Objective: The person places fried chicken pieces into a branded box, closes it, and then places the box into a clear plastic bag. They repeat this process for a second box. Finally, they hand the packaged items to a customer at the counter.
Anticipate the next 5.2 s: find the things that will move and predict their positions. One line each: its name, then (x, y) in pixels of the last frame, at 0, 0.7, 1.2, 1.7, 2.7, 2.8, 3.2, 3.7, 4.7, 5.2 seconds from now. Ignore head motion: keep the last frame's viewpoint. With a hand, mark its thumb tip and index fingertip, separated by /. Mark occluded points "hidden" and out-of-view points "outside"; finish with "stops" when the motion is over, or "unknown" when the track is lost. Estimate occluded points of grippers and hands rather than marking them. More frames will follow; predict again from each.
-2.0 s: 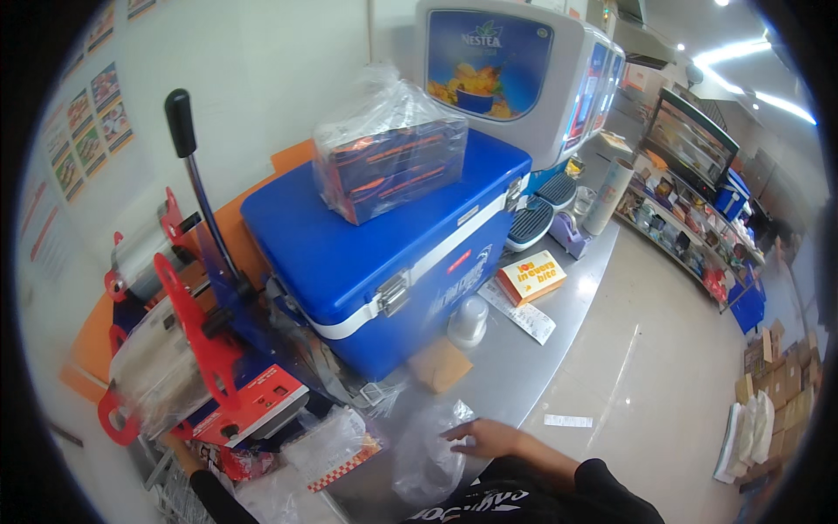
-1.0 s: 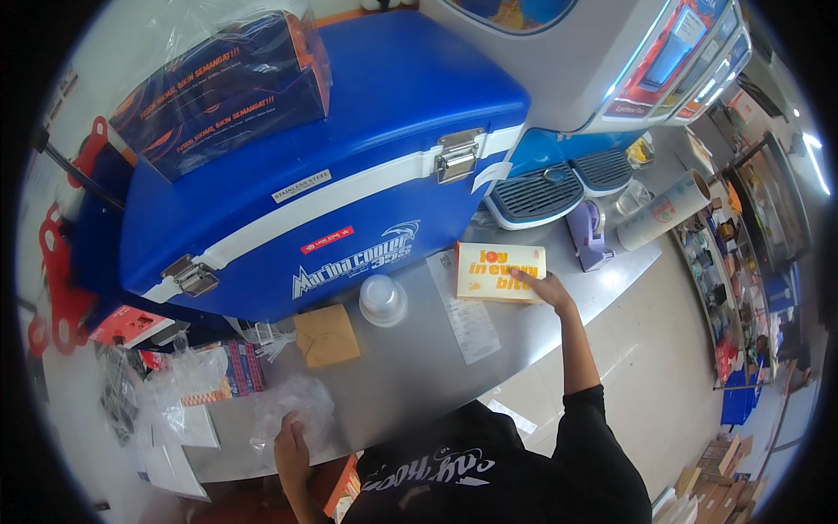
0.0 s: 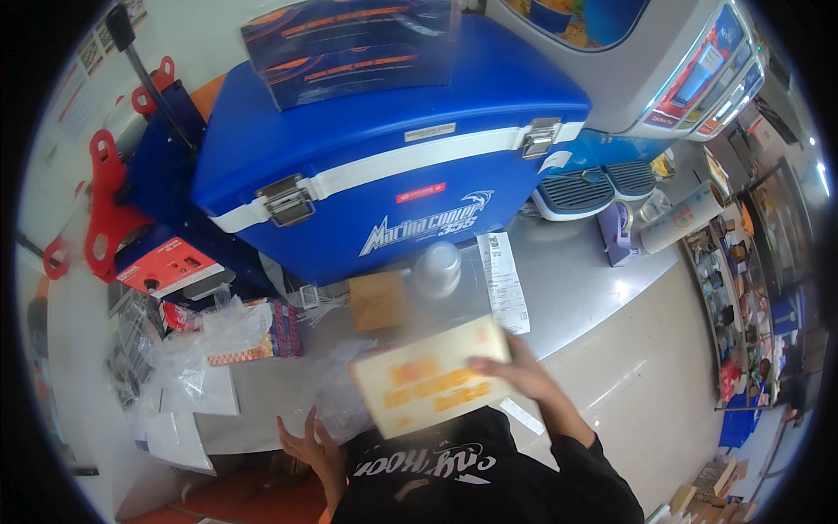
white food box with yellow lettering: (432, 376) (351, 386) (355, 385) (350, 386) (323, 376) stops
clear plastic bag: (338, 393) (332, 377) (344, 381) (337, 386) (354, 372) (355, 374) (343, 380) (354, 368) (348, 373) (308, 396)
left hand: (315, 423)/(306, 413) (328, 414)/(299, 383) (326, 420)/(305, 394) (327, 434)/(311, 388) (378, 396)/(364, 365) (376, 399)/(360, 368) (372, 395)/(348, 362) (378, 390)/(367, 374) (367, 385)/(362, 373) (244, 425)/(257, 425)
right hand: (475, 362)/(478, 334) (356, 388)/(376, 340) (367, 382)/(384, 356) (358, 381)/(367, 358) (387, 385)/(395, 363) (386, 398)/(395, 372) (366, 420)/(372, 397) (387, 352)/(388, 356) (384, 377)/(389, 387) (374, 343)/(366, 323)

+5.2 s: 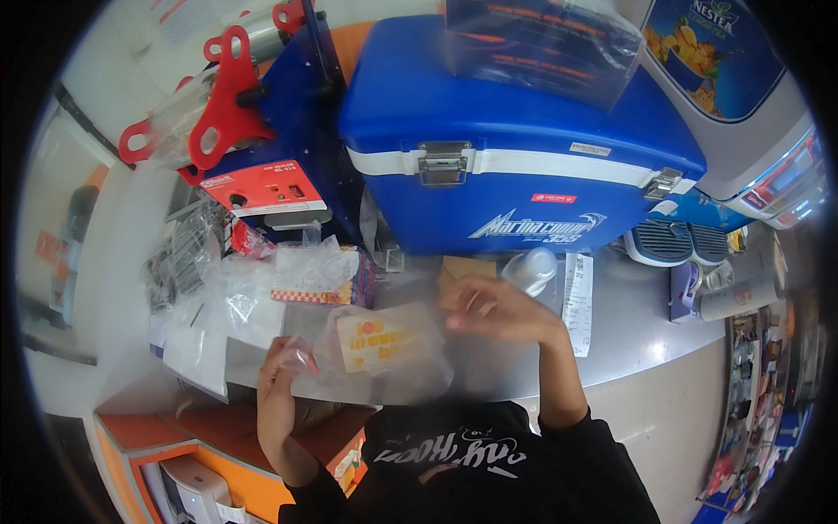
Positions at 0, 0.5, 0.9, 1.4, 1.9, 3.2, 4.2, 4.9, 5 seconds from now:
clear plastic bag: (377, 356) (372, 363) (303, 373) (359, 364) (377, 350) (372, 342) (381, 336) stops
small brown paper box: (466, 275) (457, 288) (346, 387) (372, 337) (375, 340) hidden hidden hidden hidden
white paper receipt: (577, 304) (577, 304) (577, 304) (577, 304) (573, 299) (377, 355) stops
left hand: (300, 367)/(314, 371) (308, 385)/(326, 379) (290, 380)/(301, 344) (324, 366)/(312, 325) (323, 352)/(315, 317) (396, 341)/(383, 320) (431, 325)/(393, 305) (405, 329)/(394, 317) (403, 329)/(391, 317)
right hand: (460, 323)/(457, 302) (465, 312)/(451, 250) (367, 424)/(354, 316) (381, 365)/(356, 319) (573, 300)/(593, 299) (397, 320)/(388, 310) (485, 319)/(483, 308) (450, 360)/(445, 307) (451, 350)/(446, 315)

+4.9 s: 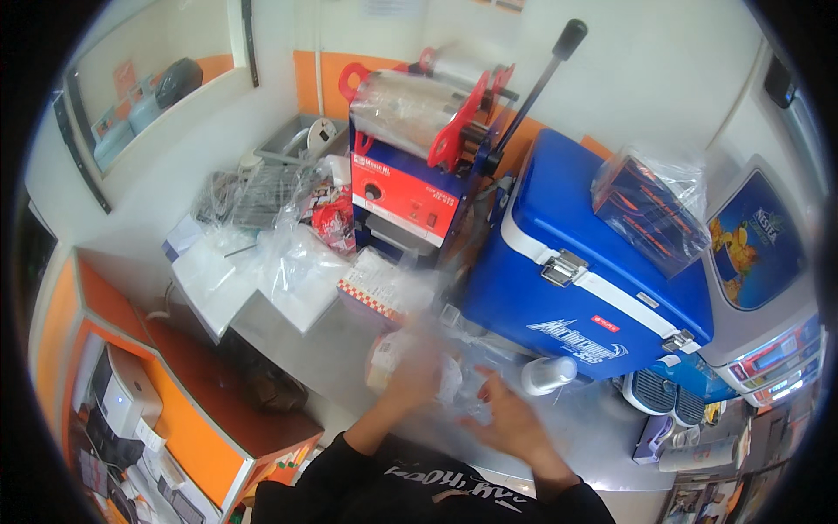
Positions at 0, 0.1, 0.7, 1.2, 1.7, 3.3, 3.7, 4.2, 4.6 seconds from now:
white food box with yellow lettering: (388, 363) (388, 363) (388, 363) (388, 363) (388, 363) (391, 402) (401, 391) (408, 381) (412, 380)
clear plastic bag: (416, 369) (418, 367) (435, 360) (433, 348) (427, 367) (410, 396) (414, 386) stops
thin white cable tie: hidden hidden hidden hidden hidden hidden (456, 331) (474, 361) (457, 376)
left hand: (441, 372)/(436, 359) (438, 371)/(434, 358) (427, 362)/(426, 357) (454, 382)/(444, 363) (440, 384)/(435, 352) (427, 422)/(423, 408) (419, 409)/(420, 398) (416, 400)/(410, 396) (423, 398)/(413, 391)
right hand: (474, 411)/(492, 369) (469, 405)/(481, 376) (464, 387)/(485, 360) (436, 375)/(445, 342) (388, 369)/(391, 357) (436, 339)/(436, 339) (449, 334)/(448, 330) (469, 374)/(466, 370) (428, 475)/(423, 473)

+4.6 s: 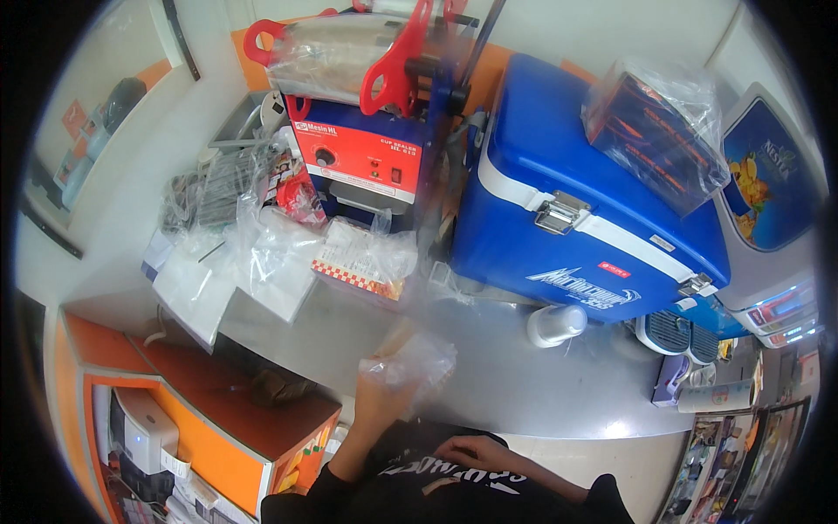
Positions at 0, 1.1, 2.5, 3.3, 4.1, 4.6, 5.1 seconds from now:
white food box with yellow lettering: (409, 356) (405, 357) (389, 354) (362, 361) (286, 459) outside hidden
clear plastic bag: (412, 360) (407, 369) (402, 367) (400, 363) (351, 407) outside hidden
white paper receipt: (431, 356) (426, 357) (422, 350) (418, 356) (356, 413) hidden hidden
bagged purple checkered box: (364, 262) (364, 262) (364, 262) (364, 262) (361, 271) (358, 280) (233, 444)
thin white cable tie: (455, 344) (410, 394) (412, 373) (403, 388) hidden hidden hidden
left hand: (423, 375)/(411, 369) (406, 390)/(403, 384) (403, 378)/(404, 368) (404, 366)/(406, 356) (341, 406)/(352, 397) outside unknown
right hand: (442, 454)/(437, 451) (408, 393)/(401, 393) (419, 372)/(416, 368) (411, 399)/(411, 393) (394, 270)/(406, 249) (372, 249)/(380, 243) (244, 413)/(251, 402)

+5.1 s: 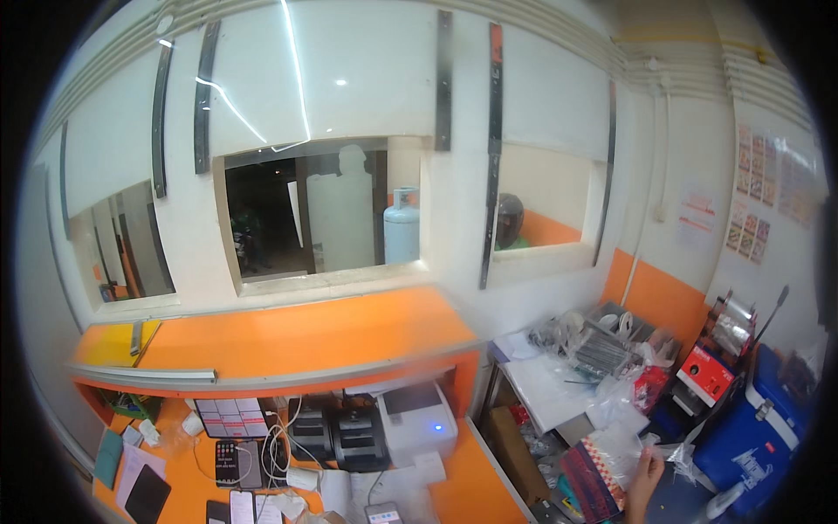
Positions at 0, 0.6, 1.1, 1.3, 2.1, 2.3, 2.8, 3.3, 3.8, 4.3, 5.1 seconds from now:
white food box with yellow lettering: hidden hidden hidden hidden (288, 482) (279, 461) (312, 512) (279, 523) (199, 458) (174, 353) (193, 350)
clear plastic bag: hidden hidden hidden hidden (252, 449) (243, 430) (290, 475) (252, 491) (158, 431) (138, 331) (158, 323)
small brown paper box: hidden hidden hidden hidden hidden hidden hidden (249, 504) (155, 437) (138, 333) (155, 320)
white paper receipt: hidden hidden hidden hidden (251, 446) (246, 429) (278, 478) (239, 497) (145, 424) (131, 310) (152, 312)
bagged purple checkered box: (600, 474) (468, 393) (405, 345) (400, 337) (378, 312) stops
left hand: outside (222, 480)/(244, 486) (233, 484)/(255, 499) (236, 482)/(257, 500) (235, 417)/(241, 433) (232, 405)/(238, 422) (252, 487)/(240, 441) outside unknown
right hand: (647, 449)/(642, 450) (524, 363)/(517, 360) (432, 293)/(431, 297) (417, 282)/(418, 290) (381, 331)/(406, 313) (297, 418)/(300, 378) (296, 457)/(295, 458) (260, 461)/(265, 468) (160, 400)/(168, 408) (136, 286)/(143, 279) (155, 333)/(172, 300)

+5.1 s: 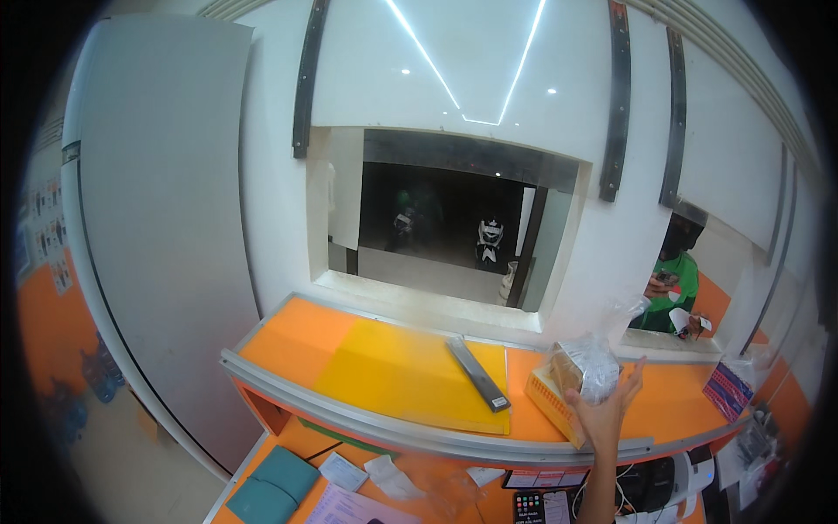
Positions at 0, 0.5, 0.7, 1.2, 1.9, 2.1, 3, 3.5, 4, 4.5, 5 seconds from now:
white food box with yellow lettering: (560, 400) (562, 406) (558, 400) (554, 392) (555, 392) (555, 392) (555, 392) (555, 392) (542, 385) (545, 383) (538, 380)
clear plastic bag: (581, 377) (578, 381) (573, 375) (575, 364) (574, 361) (574, 361) (574, 361) (574, 361) (576, 364) (573, 368) (564, 362)
small brown paper box: (571, 371) (572, 368) (567, 362) (566, 361) (565, 360) (565, 360) (565, 360) (565, 360) (570, 353) (569, 357) (559, 350)
white paper receipt: (594, 367) (592, 367) (584, 364) (580, 363) (579, 362) (579, 362) (579, 362) (579, 362) (588, 356) (590, 362) (578, 354)
right hand: (573, 391)/(631, 358) (562, 438)/(622, 396) (550, 431)/(612, 397) (538, 408)/(616, 369) (543, 389)/(609, 356) (544, 398)/(611, 374) (528, 409)/(562, 375) (534, 372)/(584, 338) (552, 367)/(617, 351) (560, 374)/(612, 357) (550, 367)/(600, 347)

